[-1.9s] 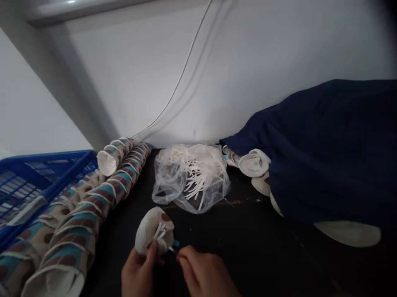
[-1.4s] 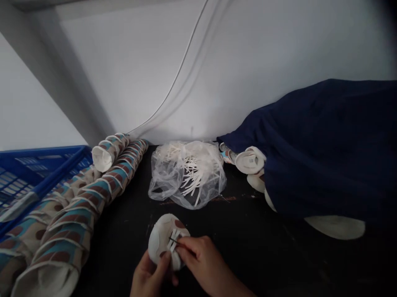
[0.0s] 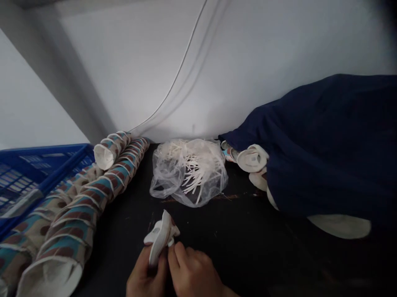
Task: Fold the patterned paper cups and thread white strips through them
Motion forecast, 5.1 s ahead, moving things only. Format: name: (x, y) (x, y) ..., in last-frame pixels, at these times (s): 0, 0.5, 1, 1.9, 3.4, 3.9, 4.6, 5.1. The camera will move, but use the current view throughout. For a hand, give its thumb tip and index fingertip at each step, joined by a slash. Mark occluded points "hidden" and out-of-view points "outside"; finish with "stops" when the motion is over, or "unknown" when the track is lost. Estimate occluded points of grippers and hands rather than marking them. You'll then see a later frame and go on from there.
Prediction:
patterned cup-shaped piece: (161, 236) (158, 228) (167, 238) hidden (170, 241) (175, 242) (175, 237) (174, 236)
white strip: (172, 239) (164, 230) (172, 235) hidden (173, 229) hidden hidden hidden
left hand: (168, 250)/(162, 243) (161, 236)/(160, 242) (172, 245)/(171, 245) unknown
right hand: (175, 254)/(171, 254) (184, 249)/(176, 251) (180, 243)/(174, 251) (183, 239)/(179, 245) (190, 254)/(177, 246) (182, 282)/(179, 281) (184, 241)/(177, 242) (181, 243)/(170, 237)

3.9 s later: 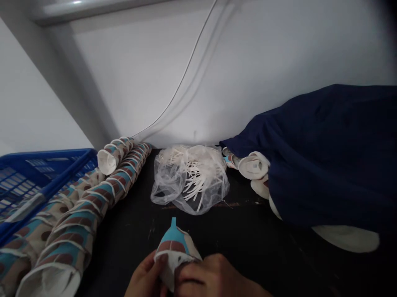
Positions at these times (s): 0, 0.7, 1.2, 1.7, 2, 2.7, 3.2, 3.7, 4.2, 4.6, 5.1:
left hand: (169, 252)/(173, 256) (174, 252)/(172, 242) (173, 247)/(170, 243) (174, 250)/(165, 239) (177, 251)/(167, 242) (176, 244)/(172, 244) (174, 246)/(172, 246) (171, 248)/(172, 243) (180, 252)/(175, 244) (183, 258)/(183, 256) (178, 247)/(181, 248)
right hand: (181, 296)/(178, 294) (184, 250)/(177, 252) (181, 253)/(170, 246) (181, 249)/(167, 243) (179, 251)/(167, 249) (177, 240)/(167, 241) (177, 244)/(166, 244) (180, 267)/(167, 264) (196, 245)/(179, 236) (193, 240)/(182, 233) (189, 252)/(180, 245)

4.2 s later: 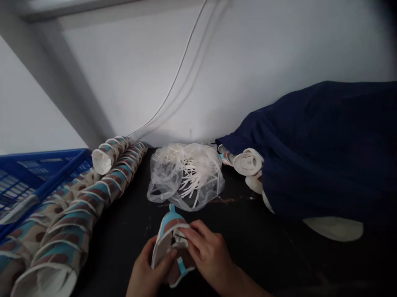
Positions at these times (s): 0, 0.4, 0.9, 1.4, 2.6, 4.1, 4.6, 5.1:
patterned cup-shaped piece: (172, 246) (174, 243) (170, 242) (170, 242) (170, 248) (183, 257) (168, 241) (169, 249)
white strip: (177, 237) hidden hidden hidden hidden (185, 262) (173, 244) hidden
thin metal threading tool: (181, 236) hidden hidden hidden hidden hidden (189, 224) hidden
left hand: (175, 247)/(171, 240) (178, 253)/(178, 251) (173, 242)/(176, 244) (174, 241)/(175, 257) unknown
right hand: (191, 241)/(175, 233) (189, 236)/(177, 230) (184, 247)/(175, 242) (186, 244)/(176, 236) (187, 246)/(173, 238) (199, 262)/(193, 246) (184, 233)/(181, 233) (179, 248)/(180, 258)

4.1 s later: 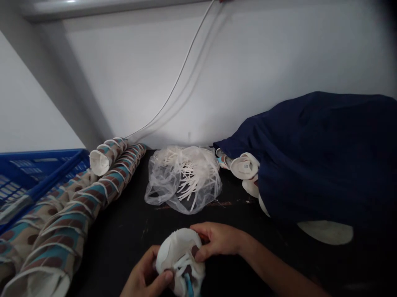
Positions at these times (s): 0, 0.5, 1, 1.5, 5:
patterned cup-shaped piece: (181, 259) (165, 243) (167, 251) (163, 253) hidden
white strip: (182, 265) (171, 246) hidden hidden hidden
left hand: (178, 267)/(175, 263) (162, 246)/(164, 245) unknown
right hand: (197, 264)/(191, 248) (183, 235)/(179, 235) (177, 250)/(178, 261) (165, 250)/(174, 261) (197, 194)/(192, 197)

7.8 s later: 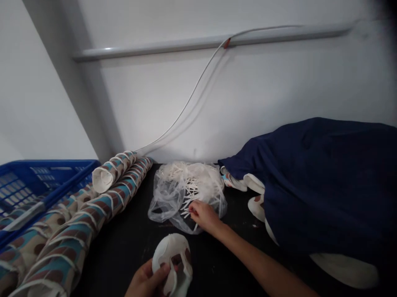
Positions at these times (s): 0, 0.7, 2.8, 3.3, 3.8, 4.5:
patterned cup-shaped piece: (172, 262) (172, 264) (170, 246) (168, 243) (162, 251) (164, 258)
white strip: (195, 227) (189, 231) (192, 239) (193, 233) (179, 241) (178, 243)
left hand: (173, 261)/(175, 269) (176, 268)/(175, 271) (168, 262)/(170, 250) (167, 259)/(170, 244) (163, 251)/(162, 253) (166, 254)/(162, 251)
right hand: (192, 211)/(189, 213) (182, 265)/(180, 268) (182, 269)/(175, 261) (179, 260)/(167, 259) (181, 267)/(173, 266) (179, 278)/(169, 266)

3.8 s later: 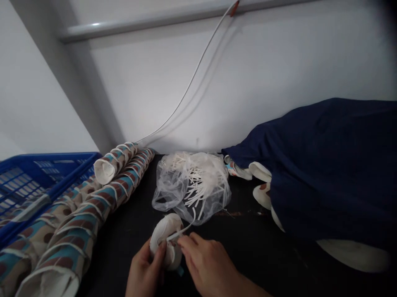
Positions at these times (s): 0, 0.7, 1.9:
patterned cup-shaped piece: (167, 239) (169, 246) (179, 241)
white strip: (184, 229) (183, 231) (198, 231)
left hand: (168, 239)/(168, 241) (171, 243)/(168, 239) (173, 259)/(181, 253)
right hand: (187, 254)/(179, 253) (185, 264)/(175, 253) (202, 228)/(189, 224)

